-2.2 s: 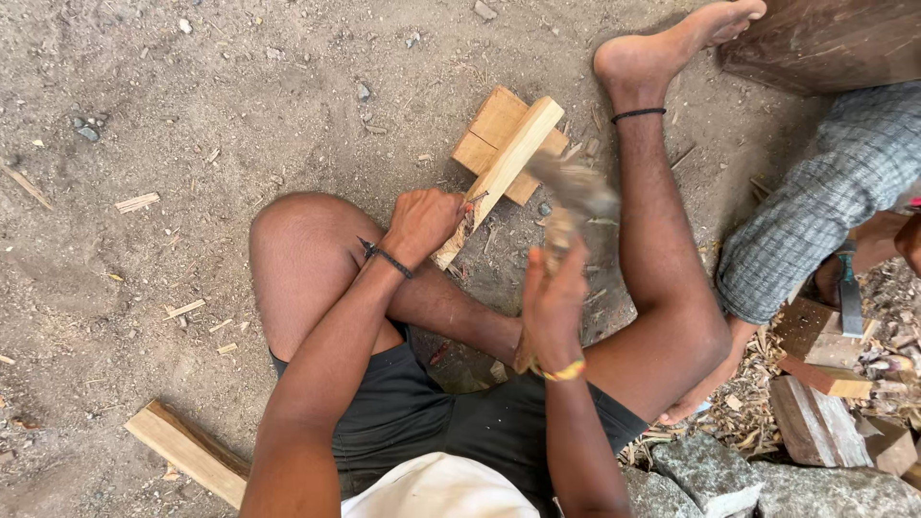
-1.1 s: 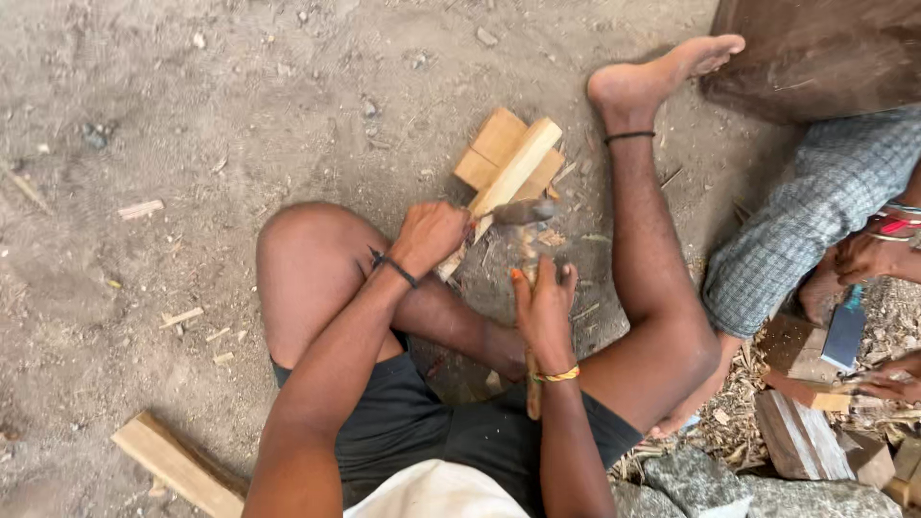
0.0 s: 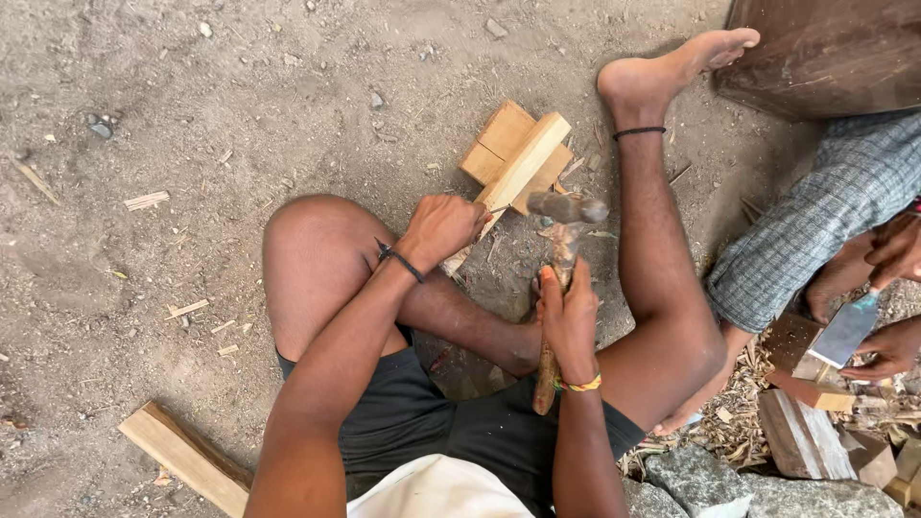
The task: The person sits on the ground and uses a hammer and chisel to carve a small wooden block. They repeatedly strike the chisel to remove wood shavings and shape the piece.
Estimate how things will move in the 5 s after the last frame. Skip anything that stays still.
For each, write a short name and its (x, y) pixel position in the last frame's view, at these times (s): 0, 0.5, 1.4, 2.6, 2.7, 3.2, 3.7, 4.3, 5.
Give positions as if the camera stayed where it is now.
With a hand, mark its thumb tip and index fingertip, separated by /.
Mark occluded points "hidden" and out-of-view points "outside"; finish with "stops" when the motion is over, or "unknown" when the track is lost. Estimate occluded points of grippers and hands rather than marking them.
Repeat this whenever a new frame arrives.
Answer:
wooden-handled hammer: (561, 266) (530, 265) (611, 260) (527, 258) (536, 258) (582, 257) (528, 255) (560, 266) (541, 250)
thin nail-like metal chisel: (492, 211) (488, 210) (482, 205) (478, 209) (482, 204) (482, 201) (479, 201) (483, 196) (483, 192)
right hand: (545, 266)/(559, 264) (522, 261)/(546, 250) (585, 273)/(597, 262) (515, 257)/(536, 237) (523, 255)/(543, 240) (564, 263)/(567, 266) (514, 252)/(542, 237) (546, 262)/(547, 270) (530, 246)/(550, 235)

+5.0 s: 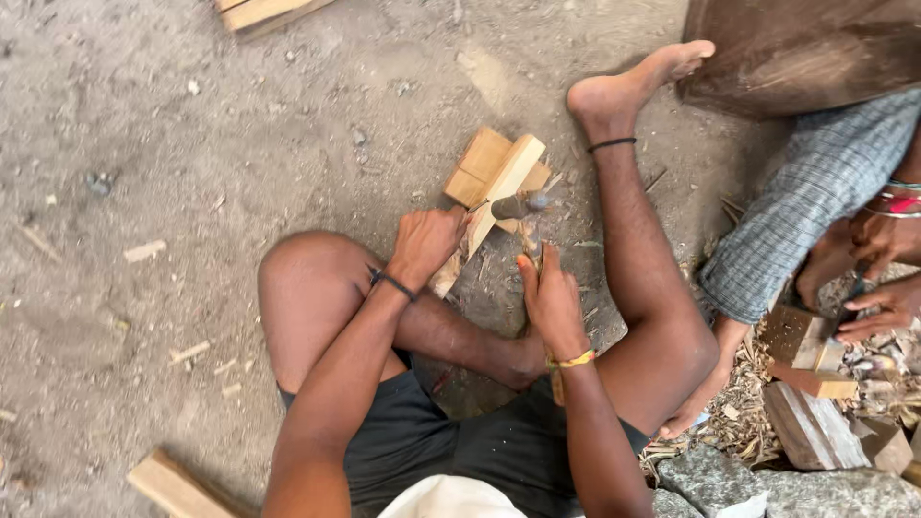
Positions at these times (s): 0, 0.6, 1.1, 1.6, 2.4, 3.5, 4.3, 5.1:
wooden-handled hammer: (532, 262) (603, 258) (534, 271) (569, 275) (565, 268) (557, 272) (532, 274) (525, 256)
thin nail-like metal chisel: (473, 210) (476, 218) (477, 216) (478, 220) (484, 226) (481, 215) (482, 219) (477, 212)
right hand: (522, 259)/(540, 247) (588, 270)/(587, 278) (526, 269)/(539, 261) (560, 276)/(558, 287) (561, 264)/(557, 278) (553, 267)/(549, 276) (520, 262)/(540, 253) (516, 252)/(533, 245)

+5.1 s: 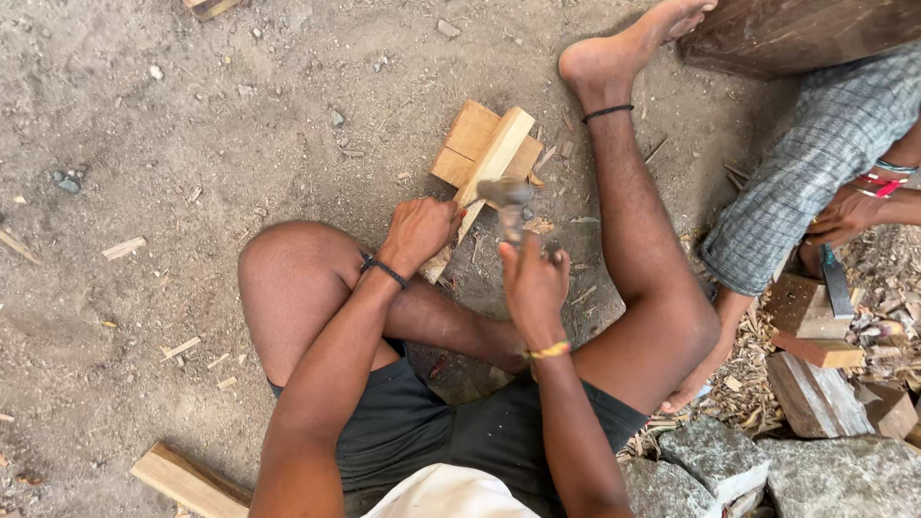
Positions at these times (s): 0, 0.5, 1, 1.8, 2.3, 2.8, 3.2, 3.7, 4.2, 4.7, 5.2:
wooden-handled hammer: (517, 249) (555, 257) (530, 261) (522, 258) (575, 245) (522, 248) (552, 253) (574, 232) (533, 244) (586, 241) (552, 254)
right hand: (506, 245)/(525, 236) (547, 255)/(545, 267) (518, 252)/(531, 244) (510, 250)/(532, 237) (566, 251)/(560, 255) (512, 242)/(534, 226) (547, 247)/(540, 256) (566, 241)/(565, 240) (525, 239)/(524, 249) (581, 247)/(573, 254) (549, 252)/(543, 262)

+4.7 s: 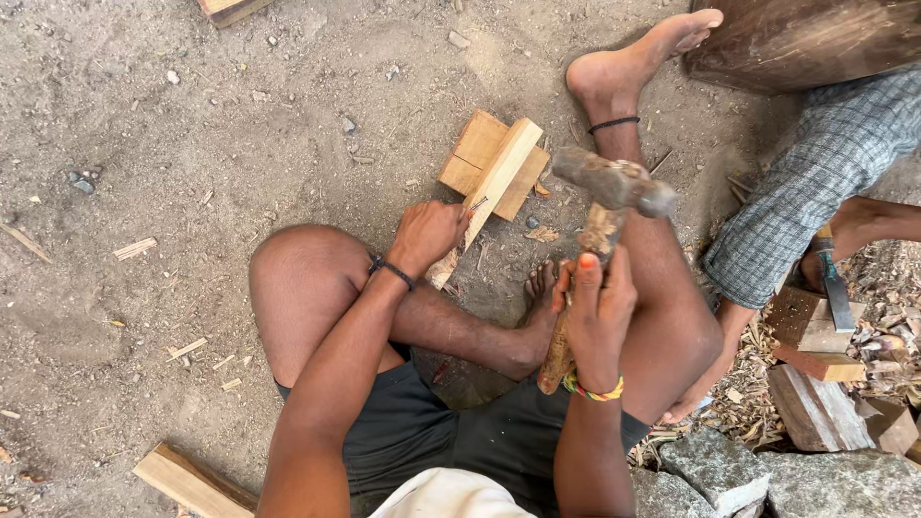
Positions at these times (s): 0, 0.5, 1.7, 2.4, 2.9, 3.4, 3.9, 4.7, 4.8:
wooden-handled hammer: (593, 248) (558, 262) (554, 266) (536, 280) (532, 303) (520, 310) (508, 297) (519, 285) (520, 284)
thin nail-like metal chisel: (475, 204) (483, 204) (478, 212) (470, 203) (422, 175) (444, 194) (461, 209) stops
pale faceted wooden stick: (485, 199) (485, 199) (485, 199) (485, 199) (485, 199) (478, 216) (483, 191) (485, 205) (484, 206)
left hand: (471, 213)/(453, 227) (477, 213)/(458, 221) (469, 219)/(454, 227) (466, 213)/(449, 222) (426, 185)/(405, 197) (464, 215)/(441, 202) (460, 222)/(447, 219) (460, 221)/(440, 223) (457, 217)/(435, 222)
right hand: (588, 253)/(580, 260) (555, 260)/(549, 270) (551, 260)/(544, 272) (525, 261)/(530, 275) (514, 282)/(521, 283) (505, 279)/(515, 283) (493, 272)/(499, 274) (504, 257)/(508, 264) (505, 252)/(508, 260)

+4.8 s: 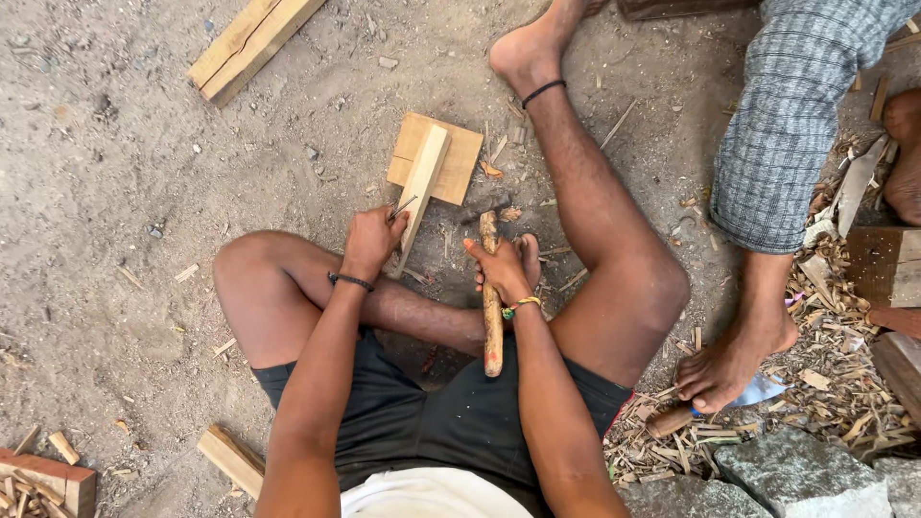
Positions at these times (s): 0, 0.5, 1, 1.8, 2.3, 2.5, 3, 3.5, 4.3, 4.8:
wooden-handled hammer: (491, 273) (491, 262) (500, 265) (499, 266) (504, 258) (498, 262) (476, 239) (460, 222) (459, 210) (463, 209)
thin nail-like metal chisel: (404, 204) (382, 172) (389, 181) (379, 176) (406, 189) (410, 189) (415, 189) (419, 195) stops
pale faceted wooden stick: (416, 197) (389, 191) stops
left hand: (405, 213)/(391, 222) (376, 169)/(372, 182) (387, 188)/(382, 193) (367, 189)/(367, 192) (399, 197)/(397, 205) (405, 196)/(400, 204) (409, 201)/(406, 211) (411, 201)/(408, 212) (414, 205)/(409, 216) (417, 202)/(413, 210)
right hand: (466, 242)/(478, 251) (470, 234)/(480, 242) (478, 238)/(488, 245) (476, 238)/(487, 247) (484, 230)/(494, 239) (475, 240)/(488, 244) (461, 243)/(477, 239) (441, 228)/(466, 208) (435, 222)/(453, 212) (441, 215)/(456, 213)

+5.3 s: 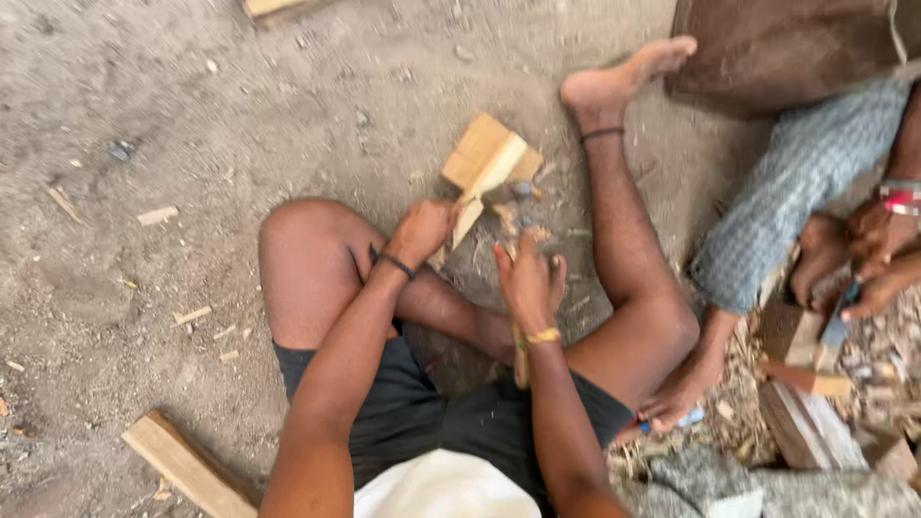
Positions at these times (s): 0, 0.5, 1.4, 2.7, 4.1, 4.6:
wooden-handled hammer: (514, 256) (576, 252) (580, 253) (541, 255) (523, 261) (554, 237)
left hand: (461, 204)/(449, 211) (464, 214)/(451, 220) (465, 225)/(453, 229) (462, 218)/(451, 224) stops
right hand: (501, 244)/(523, 232) (548, 256)/(559, 256) (553, 260)/(565, 258) (527, 252)/(539, 254) (511, 244)/(535, 232) (532, 242)/(547, 242)

